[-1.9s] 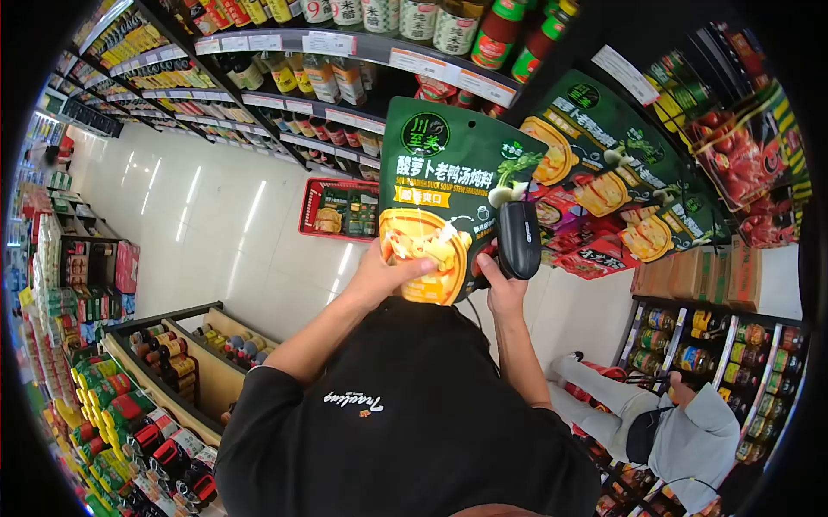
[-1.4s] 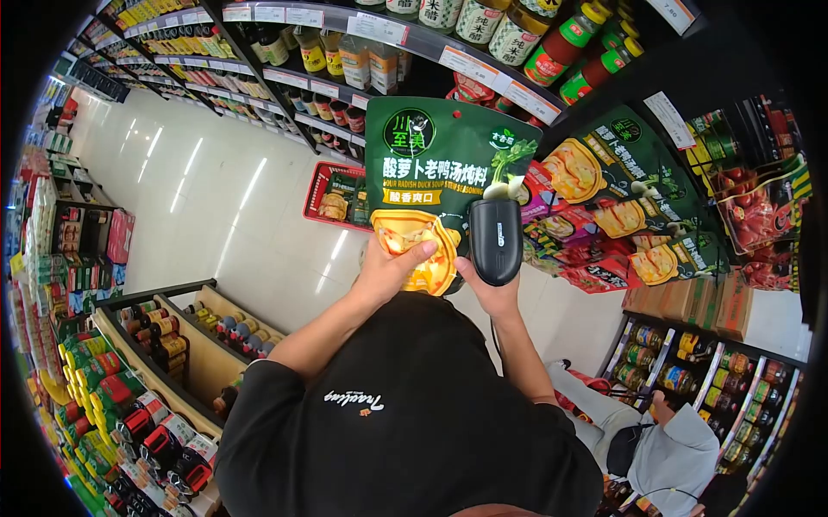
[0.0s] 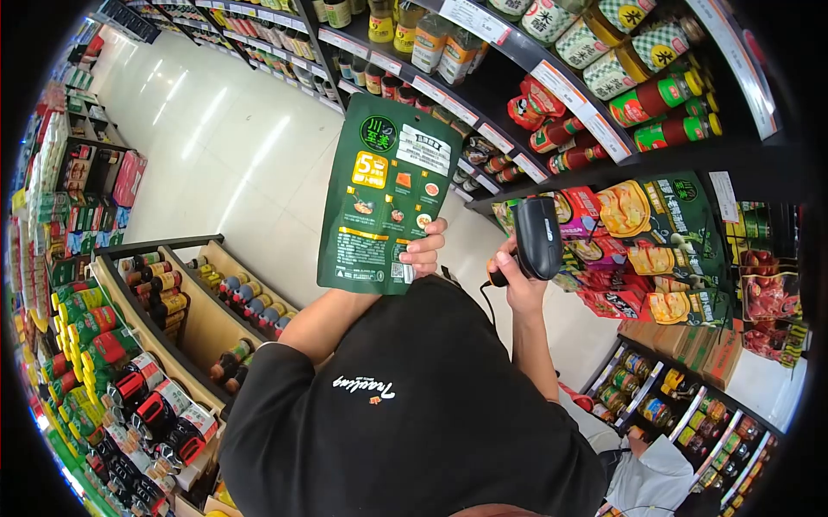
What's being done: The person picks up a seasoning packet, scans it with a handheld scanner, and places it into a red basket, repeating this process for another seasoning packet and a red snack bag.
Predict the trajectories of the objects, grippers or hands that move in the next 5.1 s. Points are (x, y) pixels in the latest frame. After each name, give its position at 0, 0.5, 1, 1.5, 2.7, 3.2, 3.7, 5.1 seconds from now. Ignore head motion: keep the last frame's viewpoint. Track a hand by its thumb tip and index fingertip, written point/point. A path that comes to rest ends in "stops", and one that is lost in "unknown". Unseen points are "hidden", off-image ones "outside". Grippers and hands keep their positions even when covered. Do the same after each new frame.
black handheld barcode scanner: (534, 242) (484, 186) (536, 242) (526, 279) (446, 255) (427, 319) (433, 299) (443, 300)
green duck soup seasoning packet: (386, 194) (446, 214) (471, 248) (437, 247) (329, 168) (342, 173) (294, 215) (373, 167)
left hand: (407, 208)/(425, 231) (414, 206)/(438, 228) (399, 209)/(437, 233) (422, 294)/(424, 284) (306, 177)/(296, 174) (317, 176)/(309, 172) (281, 214)/(271, 209) (304, 195)/(308, 194)
right hand: (501, 255)/(508, 238) (457, 204)/(467, 177) (503, 247)/(521, 236) (505, 286)/(511, 279) (434, 269)/(439, 270) (417, 326)/(418, 330) (421, 311)/(425, 311) (427, 306)/(433, 310)

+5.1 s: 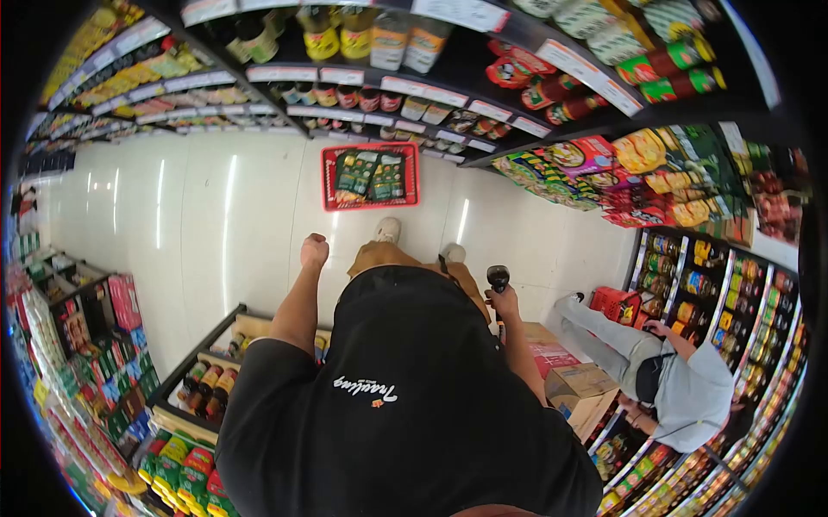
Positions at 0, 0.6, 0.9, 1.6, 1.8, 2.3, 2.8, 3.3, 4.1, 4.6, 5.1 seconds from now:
black handheld barcode scanner: (498, 279) (527, 329) (543, 336) (549, 342) (554, 332) (560, 315) (588, 275) (608, 254) (599, 261) (592, 269) (580, 280)
green duck soup seasoning packet: (706, 207) (706, 207) (706, 207) (706, 207) (706, 207) (706, 207) (706, 207) (709, 206) (720, 234) (711, 311) (644, 326)
left hand: (320, 244)/(322, 239) (393, 238)/(392, 235) (436, 253)/(434, 248) (471, 261)/(465, 256) (461, 266)/(453, 261) (542, 216)/(537, 210) (663, 217)/(653, 208) (687, 222)/(686, 204) (708, 258)/(703, 252) (689, 312)/(691, 310) (607, 356)/(603, 347)
right hand: (487, 291)/(492, 291) (519, 330)/(519, 333) (535, 340)/(535, 342) (545, 346)/(545, 349) (547, 339)/(545, 339) (555, 321)/(555, 321) (584, 281)/(585, 280) (607, 267)/(607, 261) (599, 272)/(596, 267) (591, 267)/(589, 263) (566, 258)/(556, 254)

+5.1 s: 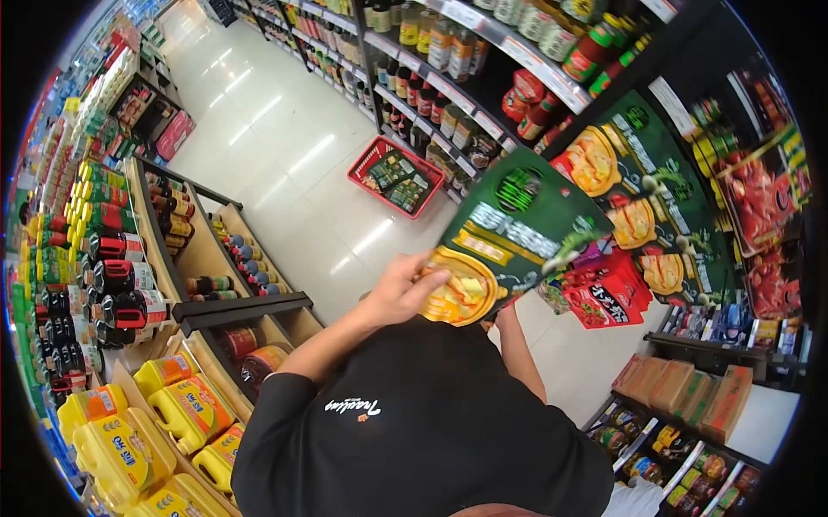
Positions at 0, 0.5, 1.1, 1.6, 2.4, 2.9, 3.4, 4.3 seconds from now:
black handheld barcode scanner: (490, 286) (427, 210) (406, 188) (426, 171) (467, 201) (496, 275) (466, 215) (448, 261)
green duck soup seasoning packet: (507, 239) (383, 206) (392, 222) (327, 210) (296, 217) (308, 331) (308, 235) (345, 177)
left hand: (446, 275)/(449, 269) (325, 228)/(336, 223) (328, 205)/(343, 203) (322, 166)/(339, 178) (308, 184)/(322, 189) (292, 308)/(296, 312) (300, 203)/(292, 207) (338, 138)/(337, 139)
right hand: (493, 279)/(487, 277) (422, 225)/(416, 208) (380, 222)/(387, 202) (404, 199)/(408, 185) (460, 213)/(467, 218) (487, 282)/(491, 286) (458, 224)/(464, 228) (440, 264)/(444, 271)

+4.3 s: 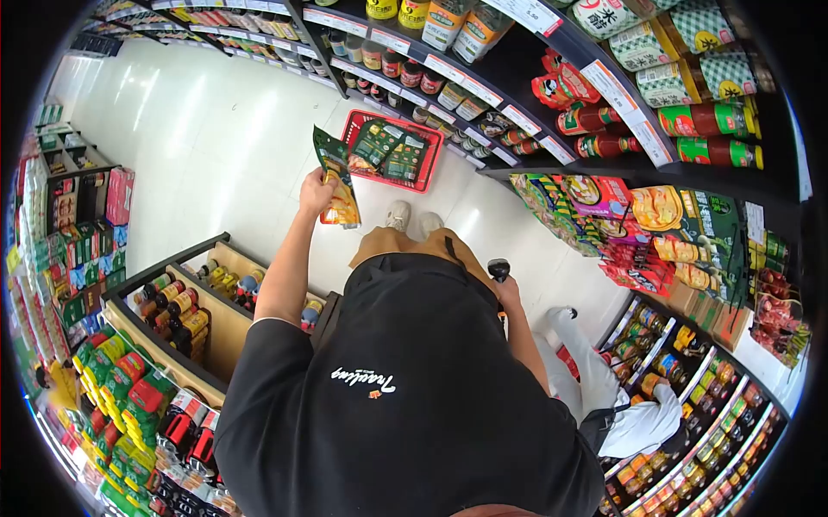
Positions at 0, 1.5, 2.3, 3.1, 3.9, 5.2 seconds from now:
black handheld barcode scanner: (498, 271) (497, 286) (503, 270) (559, 294) (567, 295) (566, 307)
green duck soup seasoning packet: (336, 178) (375, 144) stops
left hand: (335, 181)/(331, 177) (323, 226)/(314, 225) (337, 237)/(339, 233) (451, 248)/(447, 245) (451, 276)/(447, 273) (466, 260)/(463, 258)
right hand: (492, 279)/(496, 281) (488, 292)/(493, 294) (500, 287)/(508, 279) (552, 303)/(553, 302) (562, 304)/(561, 305) (559, 316)/(558, 318)

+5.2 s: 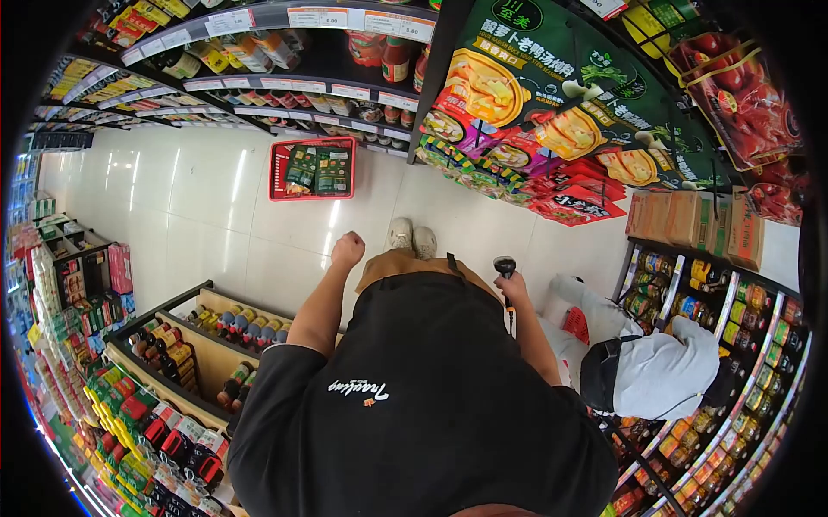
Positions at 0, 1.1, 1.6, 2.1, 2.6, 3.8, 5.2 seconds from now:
black handheld barcode scanner: (505, 268) (537, 249) (539, 262) (541, 258) (519, 258) (332, 292) (434, 257)
red crayfish seasoning bag: (577, 208) (567, 204) (567, 206) (551, 195) (537, 255) (233, 247) (320, 212)
left hand: (359, 242)/(359, 242) (548, 215)/(543, 203) (563, 206)/(551, 193) (557, 224)/(553, 219) (517, 264)/(523, 258) (191, 259)/(208, 253) (277, 250)/(279, 253)
right hand: (497, 279)/(500, 282) (534, 263)/(538, 258) (538, 272)/(540, 267) (540, 271)/(543, 265) (515, 268)/(515, 256) (343, 318)/(336, 303) (431, 273)/(436, 271)

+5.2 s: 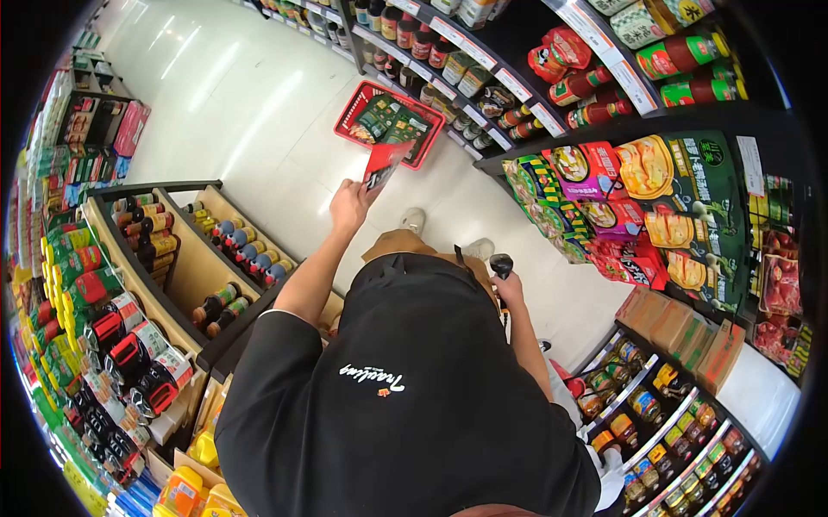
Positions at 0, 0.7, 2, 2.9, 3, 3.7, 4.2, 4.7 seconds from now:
black handheld barcode scanner: (501, 266) (511, 281) (576, 199) (575, 318) (591, 312) (630, 290) (631, 294) (640, 326)
red crayfish seasoning bag: (383, 168) (387, 118) stops
red crayfish seasoning bag: (627, 262) (627, 262) (627, 262) (627, 262) (627, 262) (626, 267) (626, 265) (631, 302)
left hand: (364, 186)/(361, 189) (364, 182)/(351, 179) (364, 227)/(357, 226) (381, 239)/(371, 239) (393, 239)/(383, 239) (434, 254)/(422, 254) (460, 249)/(448, 246) (564, 267)/(557, 255)
right hand: (493, 279)/(495, 279) (502, 292)/(505, 291) (562, 238)/(559, 202) (564, 312)/(565, 315) (582, 305)/(583, 309) (627, 281)/(630, 280) (626, 284)/(632, 283) (631, 324)/(639, 311)

